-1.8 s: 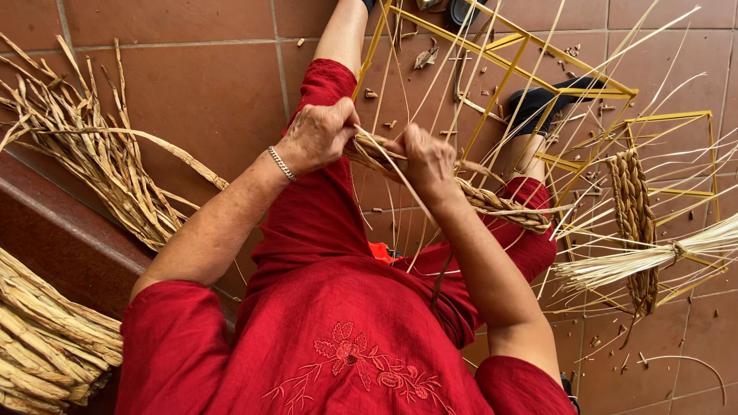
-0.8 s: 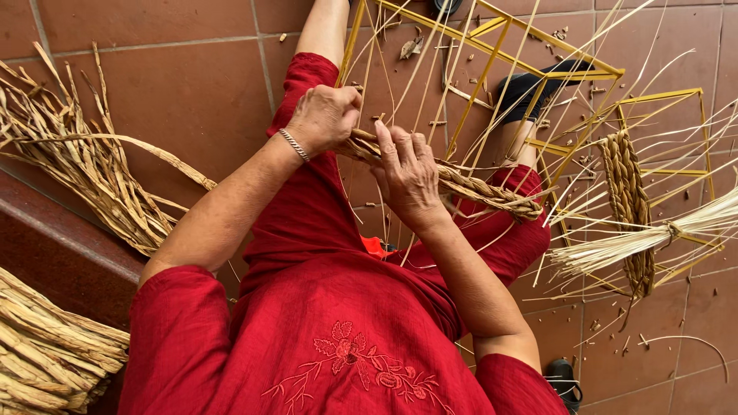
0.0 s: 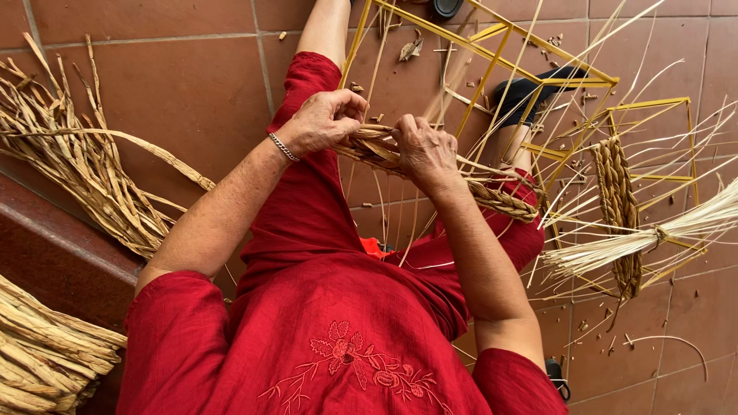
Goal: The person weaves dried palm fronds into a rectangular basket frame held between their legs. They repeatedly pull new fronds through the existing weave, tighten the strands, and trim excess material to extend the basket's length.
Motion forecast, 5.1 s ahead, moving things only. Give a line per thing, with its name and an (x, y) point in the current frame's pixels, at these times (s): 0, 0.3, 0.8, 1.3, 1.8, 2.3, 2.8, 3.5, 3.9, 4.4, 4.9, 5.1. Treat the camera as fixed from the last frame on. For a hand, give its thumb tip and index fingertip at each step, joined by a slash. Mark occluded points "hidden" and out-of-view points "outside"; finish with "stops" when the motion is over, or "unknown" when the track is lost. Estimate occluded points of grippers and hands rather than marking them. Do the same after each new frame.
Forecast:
left hand: (355, 125)/(364, 111) (361, 143)/(377, 117) (375, 122)/(377, 117) (369, 128)/(361, 121) (362, 123)/(366, 93) (364, 137)/(384, 132) (392, 153)/(375, 138) (382, 134)/(375, 128) (374, 132)/(378, 120) (377, 159)/(398, 135) (394, 148)/(399, 145) (390, 156)/(391, 151)
right hand: (395, 132)/(405, 131) (394, 125)/(397, 119) (395, 136)/(397, 144) (378, 161)/(396, 172) (391, 174)/(409, 163) (429, 164)/(433, 157) (438, 147)/(442, 146) (395, 163)/(414, 167) (405, 186)/(417, 170) (447, 153)/(454, 152) (415, 127)/(424, 124) (430, 128)/(451, 128)

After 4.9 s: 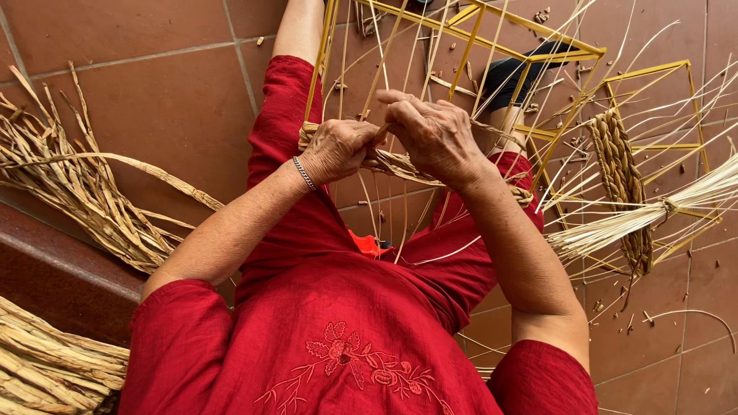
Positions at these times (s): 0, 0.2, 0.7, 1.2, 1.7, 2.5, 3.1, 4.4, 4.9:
yellow wire basket frame with woven band: (421, 133) (418, 135) (421, 134) (422, 137) (421, 134) (427, 136) (405, 114) (394, 139) (418, 151)
single dried palm frond: hidden hidden hidden hidden hidden hidden (108, 207) (255, 166) (413, 184)
left hand: (374, 143)/(379, 139) (370, 152)/(371, 147) (372, 146)/(369, 135) (371, 127)/(371, 122) (380, 130)/(375, 121) (371, 128)/(371, 132) (147, 197)/(151, 196) (328, 195)/(330, 186) (361, 135)/(362, 125)
right hand: (389, 120)/(397, 115) (406, 119)/(428, 117) (400, 148)/(420, 143) (415, 179)/(417, 183) (459, 176)/(475, 174) (398, 174)/(408, 172) (396, 155)/(408, 156) (360, 215)/(355, 206) unknown

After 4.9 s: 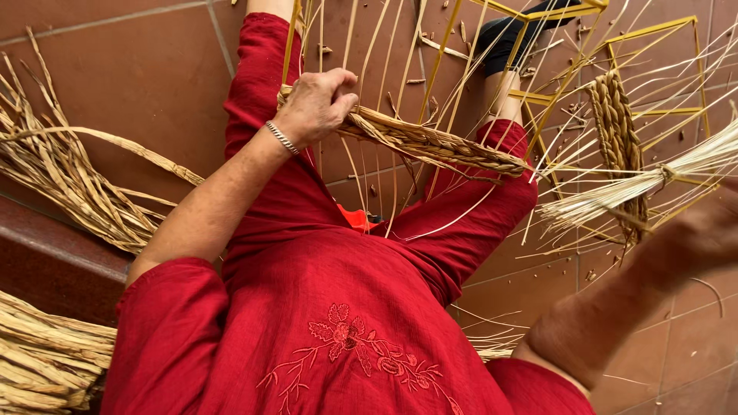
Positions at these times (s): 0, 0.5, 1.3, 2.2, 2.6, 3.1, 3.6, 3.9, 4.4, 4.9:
single dried palm frond: (409, 150) (452, 153) (460, 162) hidden hidden hidden hidden hidden hidden hidden
left hand: (352, 96)/(353, 85) (356, 113)/(350, 106) (359, 97)/(363, 93) (394, 127)/(380, 113) (380, 123)/(377, 112) (380, 105)/(382, 70) (383, 107)/(392, 103) (383, 128)/(398, 122) (412, 108)/(402, 112) (404, 117)/(398, 114)

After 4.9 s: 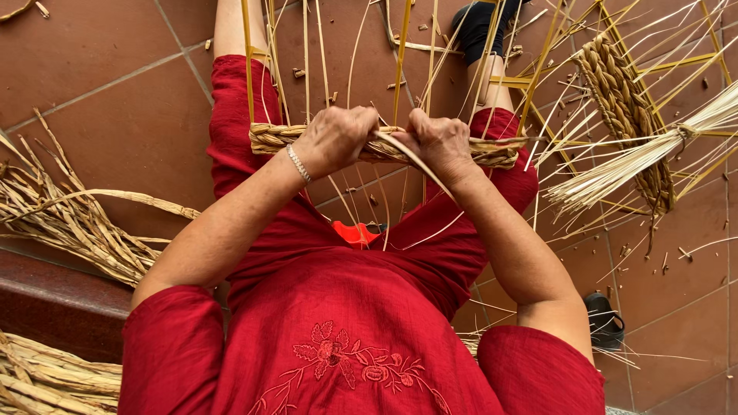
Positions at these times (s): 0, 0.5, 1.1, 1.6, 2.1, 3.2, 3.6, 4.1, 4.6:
yellow wire basket frame with woven band: (386, 113) (381, 114) (380, 111) (383, 110) (379, 111) (377, 91) stops
left hand: (372, 128)/(365, 126) (367, 122)/(368, 60) (379, 149)/(388, 132) (380, 109)/(371, 95) (356, 108)/(369, 96) (139, 251)/(143, 248) (146, 258)/(135, 256) (149, 268)/(133, 272) (131, 263)/(145, 270)
right hand: (390, 135)/(415, 133) (394, 167)/(410, 145) (417, 127)/(421, 123) (399, 104)/(395, 90) (443, 109)/(426, 113) (549, 106)/(567, 99) (524, 98)/(530, 89) (504, 98)/(506, 90) (494, 101)/(496, 96)

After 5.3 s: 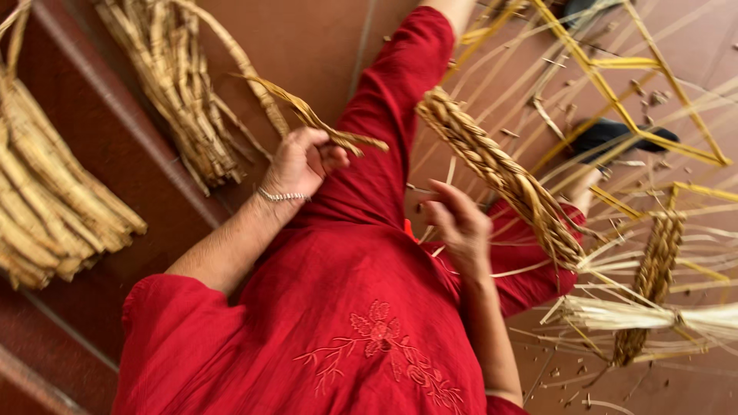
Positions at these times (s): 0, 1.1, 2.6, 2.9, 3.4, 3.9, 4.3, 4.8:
yellow wire basket frame with woven band: (525, 156) (525, 156) (504, 177) (501, 173) (500, 171) (495, 169) (497, 170) (491, 167)
split dried palm frond: (309, 115) (416, 163) (580, 264) (574, 265) (581, 234) hidden hidden hidden
left hand: (317, 132)/(321, 133) (443, 223)/(449, 217) (504, 208)/(512, 206) (507, 193)/(518, 188) (501, 192)/(529, 175) (521, 213)/(508, 196) (520, 207)/(522, 202) (512, 178)/(529, 168)
right hand: (440, 204)/(443, 183) (521, 225)/(509, 208) (514, 202)/(525, 201) (520, 228)/(547, 215) (569, 216)/(574, 212) (552, 219)/(551, 218) (525, 204)/(539, 210) (537, 234)/(543, 238)

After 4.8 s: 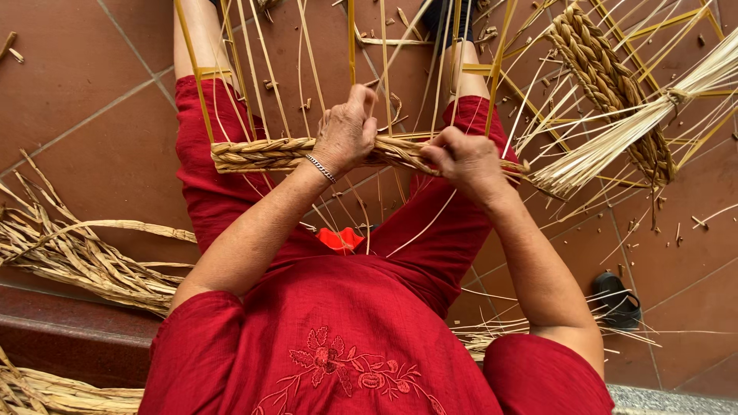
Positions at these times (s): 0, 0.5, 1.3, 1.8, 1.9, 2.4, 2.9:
left hand: (368, 116)/(369, 96) (374, 123)/(380, 115) (400, 160)/(392, 145) (399, 155)/(389, 142) (399, 153)/(386, 143) (389, 127)/(390, 104) (396, 132)/(394, 79)
right hand: (423, 146)/(435, 144) (421, 161)/(416, 143) (428, 144)/(430, 141) (416, 134)/(438, 131) (413, 136)/(441, 137) (479, 168)/(476, 168) (432, 170)/(441, 143)

